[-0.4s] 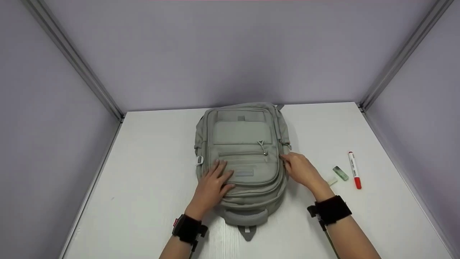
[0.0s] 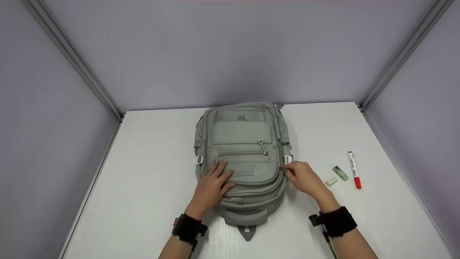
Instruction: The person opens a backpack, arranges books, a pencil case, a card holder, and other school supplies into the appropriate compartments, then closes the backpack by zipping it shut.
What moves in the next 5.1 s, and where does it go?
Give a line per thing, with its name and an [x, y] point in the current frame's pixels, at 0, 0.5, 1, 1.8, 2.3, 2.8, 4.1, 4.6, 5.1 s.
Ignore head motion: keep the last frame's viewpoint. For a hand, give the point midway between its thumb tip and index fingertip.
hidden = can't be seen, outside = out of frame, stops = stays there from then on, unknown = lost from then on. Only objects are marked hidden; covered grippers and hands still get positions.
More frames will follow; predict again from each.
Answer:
left hand: [232, 177] [232, 177] [233, 177] [233, 178] [240, 188] [246, 190] [233, 190] [218, 189] [205, 183]
right hand: [283, 169] [279, 185] [269, 190] [247, 194] [249, 196] [241, 198] [252, 184] [253, 184] [255, 181]

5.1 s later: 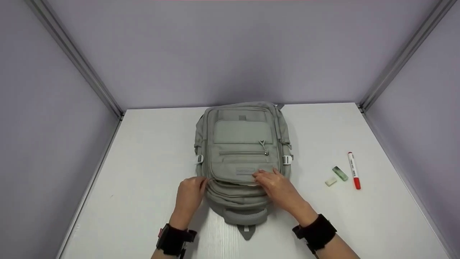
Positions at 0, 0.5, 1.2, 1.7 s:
left hand: [206, 182] [200, 168] [200, 155] [202, 153]

